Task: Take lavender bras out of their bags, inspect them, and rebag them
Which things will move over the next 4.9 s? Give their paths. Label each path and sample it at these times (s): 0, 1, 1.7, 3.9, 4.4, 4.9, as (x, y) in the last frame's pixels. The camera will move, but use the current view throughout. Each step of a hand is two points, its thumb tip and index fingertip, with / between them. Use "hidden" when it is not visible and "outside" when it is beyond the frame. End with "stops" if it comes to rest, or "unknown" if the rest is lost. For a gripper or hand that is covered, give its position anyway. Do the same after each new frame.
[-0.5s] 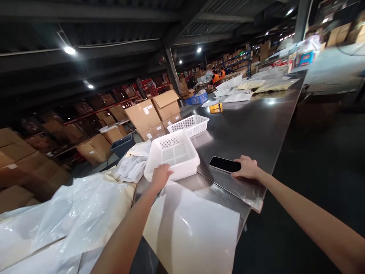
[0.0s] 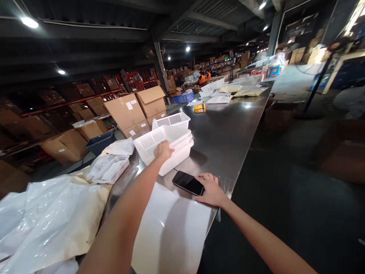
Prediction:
black smartphone: (188, 183) (195, 190) (183, 185) (183, 176) (182, 176) (167, 187)
white perforated plastic basket: (161, 143) (229, 140) (227, 143) stops
left hand: (172, 149)/(167, 146) (220, 157)/(220, 158) (195, 204)/(203, 187) unknown
right hand: (194, 199)/(194, 178) (192, 203)/(193, 182) (194, 196)/(194, 182) (182, 184)/(194, 171) (184, 187)/(191, 175) (145, 241)/(154, 213)

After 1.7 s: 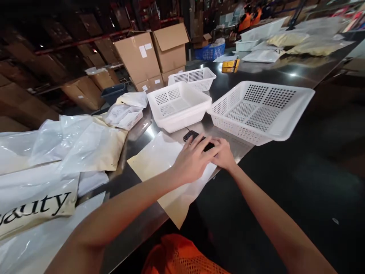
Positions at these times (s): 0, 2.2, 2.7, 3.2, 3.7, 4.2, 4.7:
black smartphone: (198, 141) (197, 135) (196, 135) (187, 138) stops
white and cream bag with barcode label: (63, 240) (63, 240) (63, 240) (38, 253) (44, 270) (88, 244) (80, 240)
right hand: (205, 153)/(207, 142) (194, 142)/(209, 132) (195, 145)/(205, 136) (158, 174)/(167, 157) (96, 229)/(117, 200) (116, 197)/(127, 200) outside

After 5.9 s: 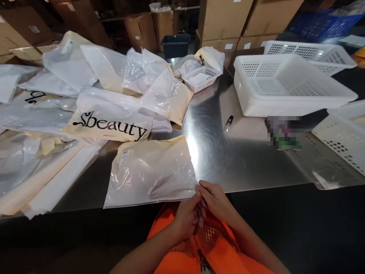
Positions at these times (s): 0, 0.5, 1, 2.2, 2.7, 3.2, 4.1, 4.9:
white and cream bag with barcode label: (153, 172) (173, 167) (182, 168) (182, 163) (180, 166) (171, 169) (168, 168) (146, 167)
lavender bra with tags: hidden hidden hidden (217, 163) (260, 150) (325, 131) (215, 137) (215, 137)
left hand: (200, 190)/(203, 206) (129, 208)/(132, 221) (181, 197)/(175, 196) (165, 134)/(170, 129) (160, 139)/(164, 134) (162, 162)/(158, 167) (155, 158)/(149, 162) (92, 194)/(102, 182)
right hand: (195, 185)/(200, 199) (226, 156)/(230, 162) (210, 166)/(216, 159) (243, 166)/(243, 163) unknown

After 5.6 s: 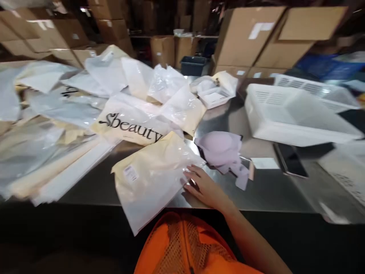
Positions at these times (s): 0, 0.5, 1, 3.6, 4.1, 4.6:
white and cream bag with barcode label: (155, 179) (165, 182) (158, 192) (199, 196) stops
lavender bra with tags: (222, 154) (222, 154) (222, 154) (195, 167) (192, 171) (183, 172)
right hand: (189, 185)/(185, 174) (202, 150)/(201, 143) (193, 147)/(192, 153) (259, 173)/(252, 171) (280, 189)/(281, 184) (225, 184)/(225, 174)

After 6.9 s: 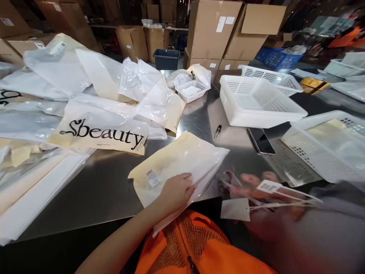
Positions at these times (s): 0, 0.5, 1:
white and cream bag with barcode label: (178, 174) (169, 171) (194, 165)
lavender bra with tags: hidden (216, 209) (209, 218)
left hand: (193, 185)/(190, 192) (190, 180)/(181, 194) (175, 190)/(178, 191)

